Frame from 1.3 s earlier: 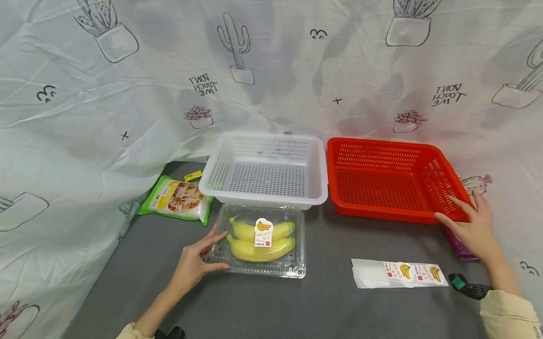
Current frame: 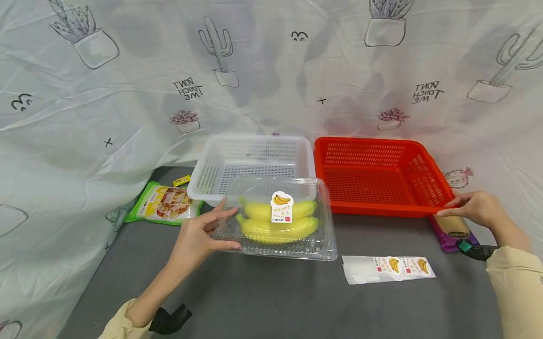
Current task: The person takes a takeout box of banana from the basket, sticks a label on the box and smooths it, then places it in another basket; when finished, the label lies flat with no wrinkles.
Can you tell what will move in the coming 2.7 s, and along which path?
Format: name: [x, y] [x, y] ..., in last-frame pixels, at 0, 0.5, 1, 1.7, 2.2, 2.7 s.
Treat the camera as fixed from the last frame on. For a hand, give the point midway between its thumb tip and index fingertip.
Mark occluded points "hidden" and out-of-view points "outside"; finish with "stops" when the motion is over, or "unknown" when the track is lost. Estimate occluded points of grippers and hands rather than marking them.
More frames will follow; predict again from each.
clear plastic box of bananas: [277, 218] [320, 185] [363, 169] [373, 173] stops
left hand: [235, 229] [280, 192] [327, 170] [354, 169] [352, 176] [340, 160]

